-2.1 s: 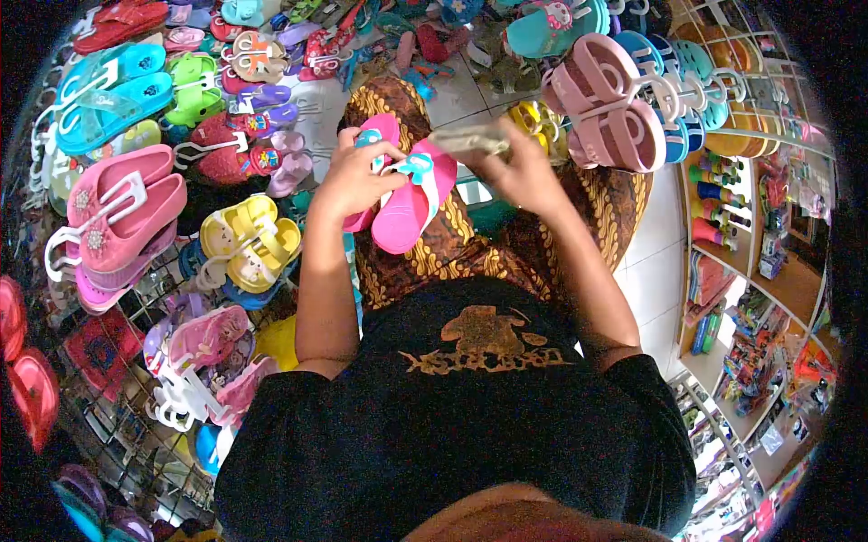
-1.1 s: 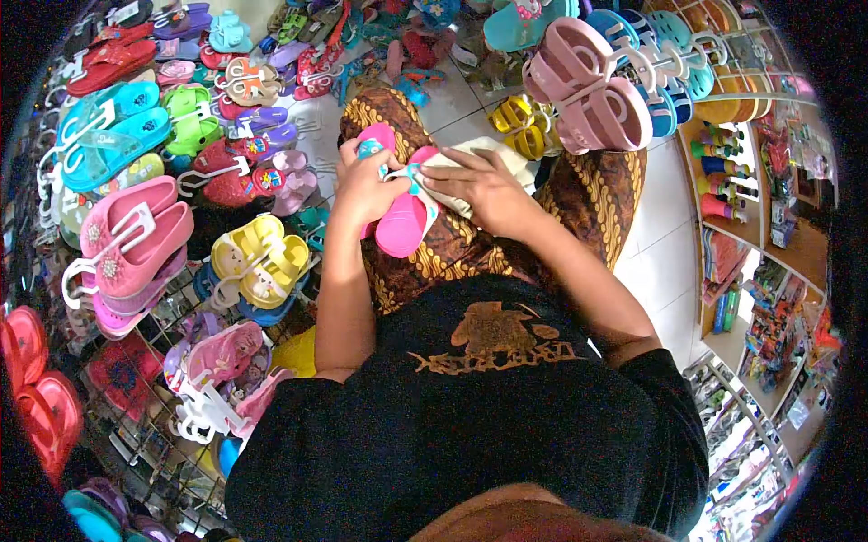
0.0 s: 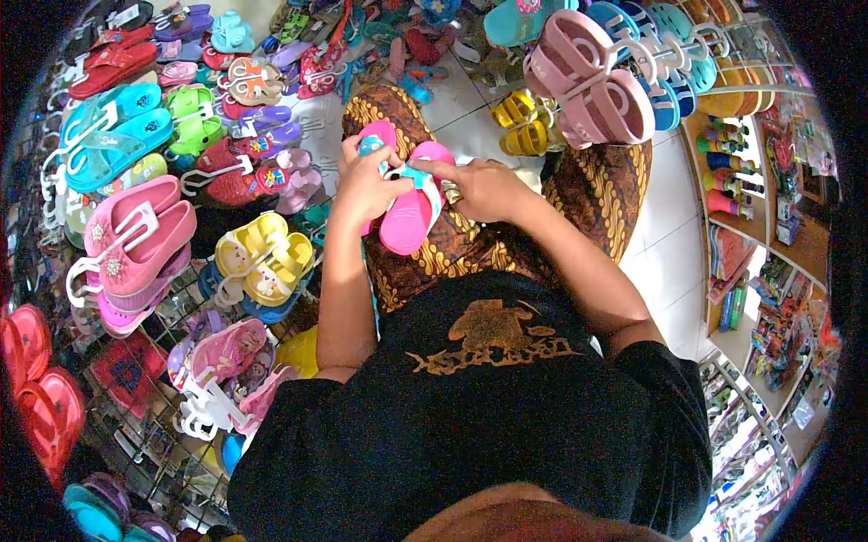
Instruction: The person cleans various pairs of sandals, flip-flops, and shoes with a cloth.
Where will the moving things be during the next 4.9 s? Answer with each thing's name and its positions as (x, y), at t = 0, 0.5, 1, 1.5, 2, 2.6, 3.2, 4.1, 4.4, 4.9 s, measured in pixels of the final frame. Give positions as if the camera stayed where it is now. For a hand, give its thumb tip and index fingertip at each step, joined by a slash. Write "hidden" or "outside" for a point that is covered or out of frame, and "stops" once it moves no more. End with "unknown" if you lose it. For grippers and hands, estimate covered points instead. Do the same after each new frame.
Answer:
pair of pink flip-flops with blue flowers: (400, 188) (401, 186) (400, 185) (389, 182) (357, 171) (311, 25) (314, 44) (324, 45) (319, 53) (316, 49)
beige cleaning cloth: (464, 192) (515, 155) (490, 204) (484, 204) (479, 193) (464, 156) (421, 133) stops
left hand: (408, 184)/(394, 164) (406, 185)/(394, 167) (401, 182)/(361, 141) (388, 169)/(376, 173) (335, 170)/(327, 172) (288, 34)/(286, 23) (290, 42)/(300, 35) (310, 42)/(315, 43) (304, 50)/(311, 53) (311, 37)/(311, 41)
right hand: (463, 202)/(418, 164) (475, 168)/(453, 143) (481, 189)/(460, 169) (477, 197)/(441, 169) (472, 179)/(446, 157) (466, 119)/(464, 123) (450, 148)/(452, 150) (420, 74)/(427, 75) (316, 23)/(313, 13) (258, 63)/(249, 36)

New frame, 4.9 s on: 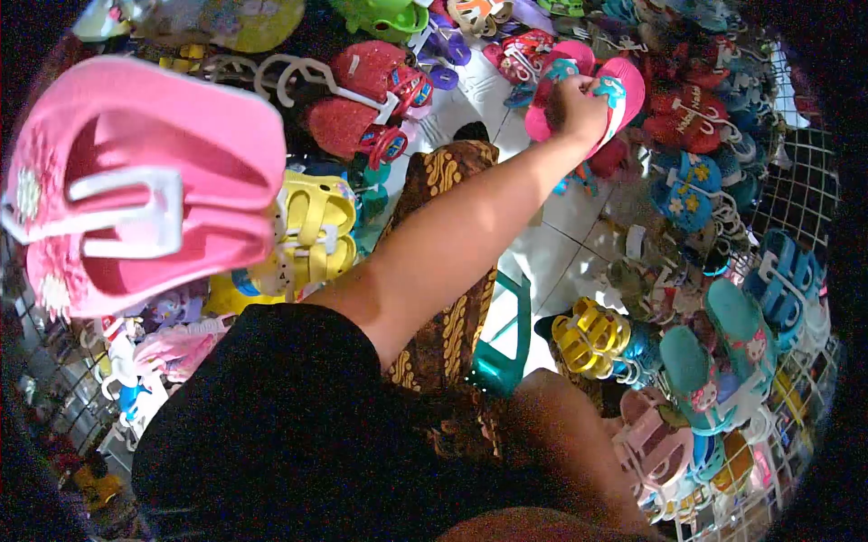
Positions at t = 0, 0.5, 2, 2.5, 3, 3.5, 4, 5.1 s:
pair of pink flip-flops with blue flowers: (586, 95) (630, 144) (594, 385) (586, 398) (580, 394) (586, 398) (589, 390) outside
white plastic shoe hanger: hidden (618, 411) (618, 338) (611, 346) (607, 321) (615, 321) (614, 313) (643, 435)
left hand: (602, 85)/(594, 82) (637, 147)/(625, 122) (572, 340)/(578, 324) (560, 354)/(568, 344) (560, 350)/(568, 338) (555, 335)/(568, 322) (568, 326)/(564, 311) (620, 249)/(600, 244)
right hand: (629, 529)/(694, 466) (616, 439)/(596, 398) (622, 362)/(656, 349) (614, 369)/(646, 352) (619, 345)/(643, 337) (618, 344)/(643, 337) (611, 341)/(636, 333) (640, 465)/(651, 465)

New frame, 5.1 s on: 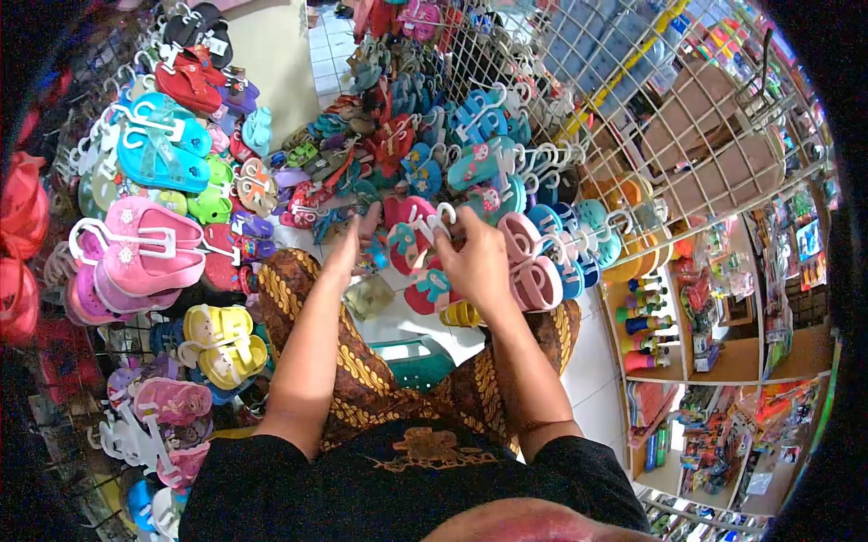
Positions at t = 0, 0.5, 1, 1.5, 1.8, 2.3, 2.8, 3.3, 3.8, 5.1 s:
pair of pink flip-flops with blue flowers: (420, 255) (411, 206) (409, 177) (426, 125) (436, 124) (445, 120) (450, 125) (455, 129) (456, 137) (456, 137)
white plastic shoe hanger: (431, 233) (418, 179) (423, 149) (442, 103) (454, 99) (462, 94) (472, 102) stops
left hand: (357, 214)/(371, 233) (377, 197)/(412, 189) (370, 188)/(395, 184) (386, 138)/(408, 135) (395, 137)/(412, 135) (410, 138)/(426, 134) (414, 143)/(427, 140) (427, 150)/(433, 147) (423, 156)/(426, 161) (306, 176)/(313, 179)
right hand: (439, 235)/(451, 229) (421, 168)/(436, 164) (433, 121)/(441, 138) (452, 82)/(456, 93) (467, 77)/(468, 83) (473, 74)/(473, 80) (482, 81)/(485, 86) (484, 84)/(485, 92) (463, 66)/(476, 59) (388, 308)/(384, 313)

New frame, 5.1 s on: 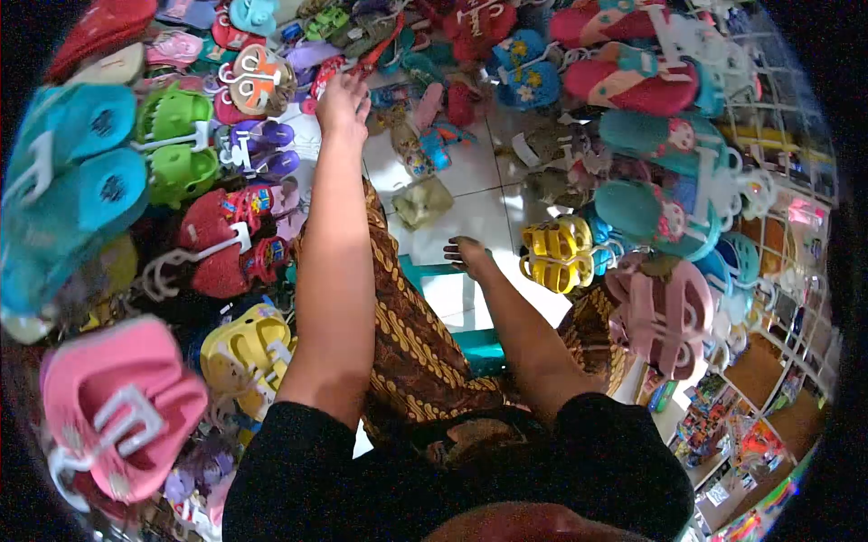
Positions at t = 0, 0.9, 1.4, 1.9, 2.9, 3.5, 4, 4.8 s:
beige cleaning cloth: (422, 202) (428, 213) (422, 198) (427, 202) (436, 207) (420, 143) (404, 143) (356, 108)
white plastic shoe hanger: hidden hidden hidden hidden (419, 161) (457, 74) (426, 75) (397, 191)
cream pointed child's shoe: (411, 149) (411, 149) (411, 149) (409, 147) (404, 142) (418, 76) (403, 90) (321, 94)
left hand: (338, 73)/(350, 74) (343, 75)/(351, 79) (412, 158)/(414, 160) (428, 162)/(428, 170) (434, 168)/(433, 176) (400, 77)/(394, 109) (393, 59)/(392, 81) (302, 93)/(323, 96)
right hand: (453, 239)/(446, 240) (427, 194)/(422, 198) (399, 156)/(392, 158) (402, 159)/(401, 162) (421, 161)/(423, 167) (442, 73)/(439, 73) (419, 69)/(425, 68) (393, 147)/(398, 125)

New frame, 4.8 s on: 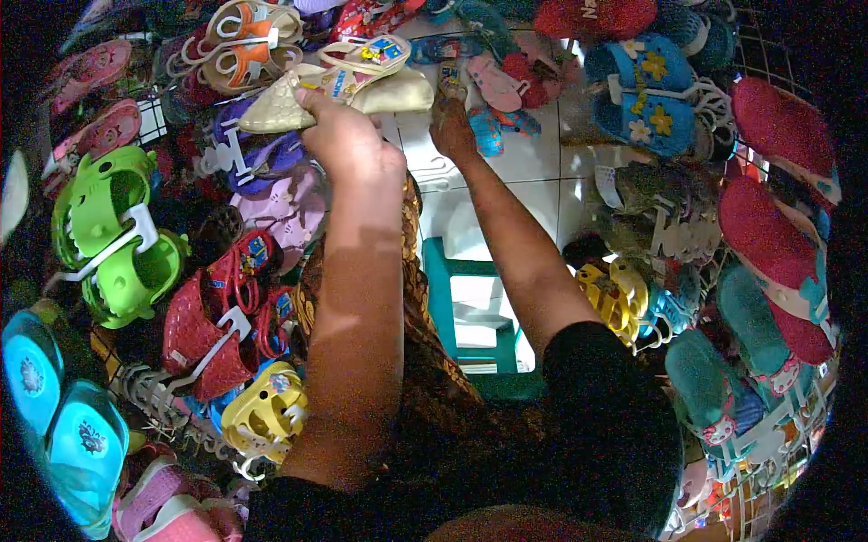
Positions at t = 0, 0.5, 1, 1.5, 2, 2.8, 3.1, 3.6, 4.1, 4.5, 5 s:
beige cleaning cloth: (387, 92) (391, 91) (453, 126) (518, 358) (505, 411) (501, 397) (521, 428) (547, 433) (577, 426) (535, 439) (554, 429)
cream pointed child's shoe: (328, 83) (282, 136) (416, 368) outside outside outside outside outside outside outside outside
cream pointed child's shoe: (452, 88) (457, 122) (559, 266) (536, 374) (551, 395) (579, 357) (575, 352) (586, 372) (530, 370) (545, 400) (480, 409)
left hand: (295, 90)/(333, 84) (291, 89)/(332, 85) (337, 113)/(363, 90) (458, 390)/(466, 346) (500, 432)/(505, 389) (461, 416)/(475, 388) (489, 458)/(506, 412) (523, 460)/(531, 416) (532, 445)/(531, 420) (526, 470)/(536, 450) (449, 487)/(442, 459)
right hand: (436, 121)/(445, 93) (443, 125)/(453, 118) (547, 313)/(568, 306) (576, 384)/(552, 380) (586, 440)/(576, 417) (600, 427)/(611, 383) (573, 431)/(585, 386) (554, 452)/(570, 416) (543, 443)/(581, 421) (565, 449)/(535, 410) (576, 447)/(567, 412)

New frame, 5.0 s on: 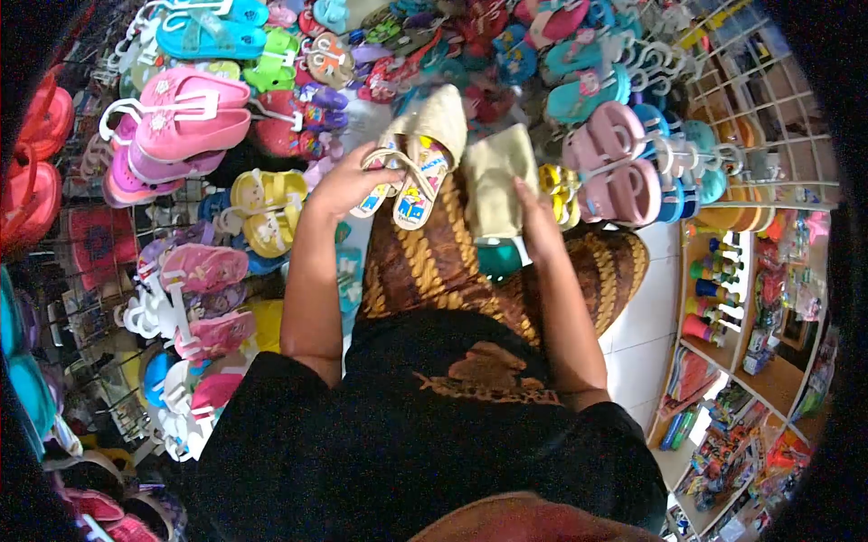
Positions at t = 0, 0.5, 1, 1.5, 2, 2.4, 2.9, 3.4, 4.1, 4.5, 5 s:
beige cleaning cloth: (496, 183) (473, 178) (473, 196) (468, 172) (467, 232) (509, 153) (483, 182) (472, 203) (484, 182) (473, 195) (491, 209)
cream pointed child's shoe: (387, 163) (416, 159) (416, 165) (423, 161) (427, 163) (423, 158) (426, 154) (417, 152) (422, 155) (419, 152) (415, 160)
cream pointed child's shoe: (430, 154) (432, 188) (432, 186) (431, 199) (437, 189) stops
left hand: (402, 175)/(399, 153) (410, 182)/(411, 146) (431, 201)/(413, 146) (425, 190)/(437, 164) (421, 187)/(435, 163) (429, 181)/(432, 154) (423, 178)/(439, 149) (418, 175)/(434, 146) (424, 178)/(439, 150) (423, 176)/(437, 150) (420, 180)/(403, 148)
right hand: (517, 180)/(507, 183) (455, 190)/(481, 159) (467, 185)/(484, 152) (460, 209)/(467, 165) (451, 230)/(477, 212) (498, 171)/(511, 142) (479, 206)/(481, 169) (485, 223)/(454, 186) (502, 203)/(476, 170) (478, 218)/(454, 179) (497, 207)/(486, 191)

